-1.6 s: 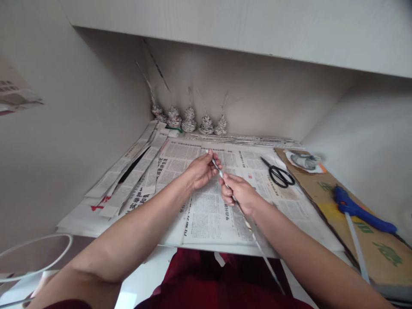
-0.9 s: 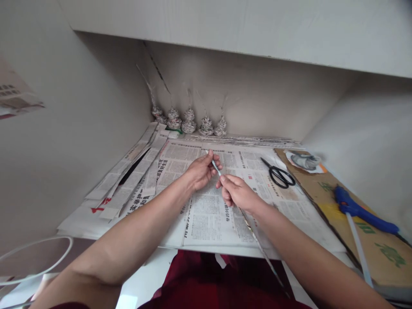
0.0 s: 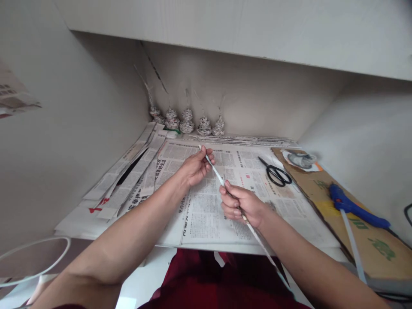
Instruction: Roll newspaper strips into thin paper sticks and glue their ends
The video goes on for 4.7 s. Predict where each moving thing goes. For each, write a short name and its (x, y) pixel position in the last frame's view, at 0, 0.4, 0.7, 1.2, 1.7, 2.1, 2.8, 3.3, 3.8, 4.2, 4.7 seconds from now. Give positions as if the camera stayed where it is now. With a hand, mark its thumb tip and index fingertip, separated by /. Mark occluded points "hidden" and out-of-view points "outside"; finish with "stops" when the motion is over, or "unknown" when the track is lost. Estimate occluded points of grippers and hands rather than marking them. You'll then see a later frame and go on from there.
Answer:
rolled newspaper stick: (245, 218) (244, 219) (242, 216) (245, 216) (245, 211) (252, 223) (250, 220) (251, 221) (254, 219) (252, 221) (250, 224)
left hand: (206, 146)/(212, 151) (207, 148)/(214, 154) (207, 149)/(214, 154) (206, 147)/(211, 153) (211, 154)/(218, 157) (223, 165)/(233, 168) (232, 176)/(237, 172) (235, 176)/(237, 174) (233, 174)/(227, 170) (231, 171)/(227, 168) (226, 170)/(226, 169)
right hand: (227, 182)/(223, 194) (222, 179)/(221, 190) (221, 176)/(220, 186) (224, 176)/(219, 186) (230, 170)/(224, 178) (223, 172)/(220, 165) (227, 164)/(223, 167) (227, 165)/(226, 169) (227, 166)/(228, 170) (230, 162)/(231, 169) (274, 173)/(267, 169)

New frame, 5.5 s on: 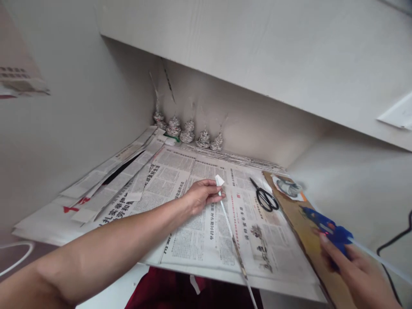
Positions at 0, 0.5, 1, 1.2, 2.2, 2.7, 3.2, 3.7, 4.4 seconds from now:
rolled newspaper stick: (237, 249) (238, 249) (237, 251) (238, 252) (238, 253) (240, 254) (243, 256) stops
blue hot glue gun: hidden hidden (251, 213) (250, 214) (249, 215) (256, 216) (307, 228) (314, 224) (321, 226)
left hand: (222, 189)/(219, 185) (225, 193)/(224, 189) (226, 195)/(223, 187) (226, 195)/(223, 188) (227, 196)/(224, 187) (228, 196)/(225, 187) (229, 197)/(229, 193) stops

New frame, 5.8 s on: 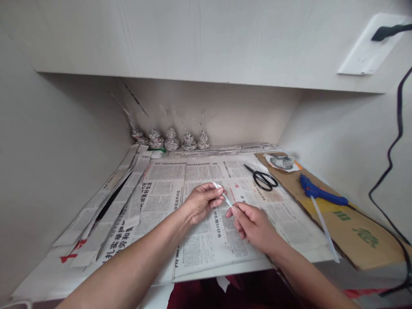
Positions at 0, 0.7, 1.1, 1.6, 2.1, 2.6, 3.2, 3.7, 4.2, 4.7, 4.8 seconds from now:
rolled newspaper stick: (241, 218) (256, 242) (250, 242) (256, 248) (258, 246) (257, 245) (258, 246) (250, 240) (225, 209) (218, 159) (216, 151)
left hand: (224, 190)/(222, 190) (224, 190)/(224, 188) (223, 189)/(222, 191) (222, 188)/(220, 191) (221, 186)/(224, 184) (219, 184)/(219, 185) (221, 187)/(221, 189) (215, 181)/(218, 182) (181, 164)/(184, 162) (211, 191)/(209, 192) (211, 192)/(208, 194)
right hand: (234, 207)/(231, 217) (235, 208)/(232, 220) (232, 209)/(227, 220) (235, 209)/(228, 221) (237, 208)/(229, 217) (238, 210)/(233, 221) (237, 209)/(233, 219) (236, 208)/(230, 222) (259, 244)/(264, 255) unknown

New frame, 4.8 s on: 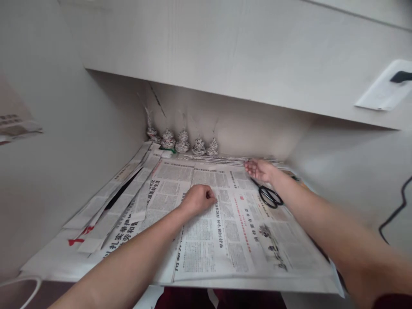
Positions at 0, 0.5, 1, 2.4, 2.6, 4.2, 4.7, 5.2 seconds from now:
packet of coiled wire: (291, 183) (291, 183) (291, 183) (300, 182) stops
left hand: (216, 200)/(213, 201) (216, 196)/(211, 195) (180, 170)/(179, 173) (294, 186)/(299, 177) (288, 183)/(287, 182) (286, 184)/(288, 178) (220, 182)/(218, 183) (184, 196)/(179, 199)
right hand: (250, 156)/(247, 162) (224, 176)/(223, 178) (232, 180)/(230, 181) unknown

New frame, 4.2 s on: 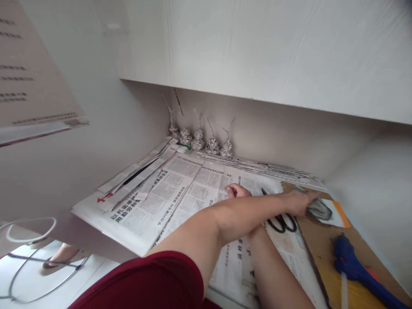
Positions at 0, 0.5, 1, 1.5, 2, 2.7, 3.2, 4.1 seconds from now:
newspaper strip with green floral print: hidden hidden hidden hidden (148, 178) (168, 172) (147, 161) (228, 170)
newspaper strip with dark picture: hidden hidden hidden hidden hidden (178, 168) (160, 181) (190, 178)
left hand: (307, 208)/(315, 200) (211, 184)/(211, 184) (177, 189)/(173, 190) (161, 171)/(162, 172) (152, 170)/(150, 174) (177, 172)/(170, 173) (151, 144)/(151, 141) (230, 149)/(241, 156)
right hand: (229, 190)/(226, 191) (229, 188)/(227, 189) (229, 187)/(226, 188) (229, 187)/(226, 188) (229, 187)/(226, 188) (229, 187)/(226, 189) (228, 188)/(226, 189) (215, 192)/(215, 181)

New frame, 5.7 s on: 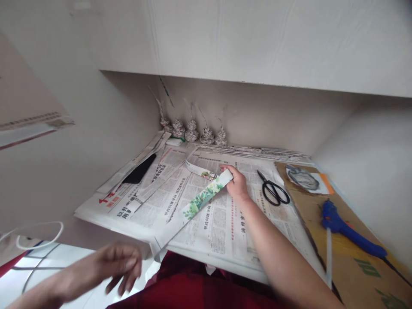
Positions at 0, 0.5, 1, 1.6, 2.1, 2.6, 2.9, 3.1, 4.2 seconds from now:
newspaper strip with green floral print: (195, 206) (202, 208) (209, 209) (217, 210) stops
newspaper strip with dark picture: (201, 172) (210, 179) (171, 177) (175, 172) stops

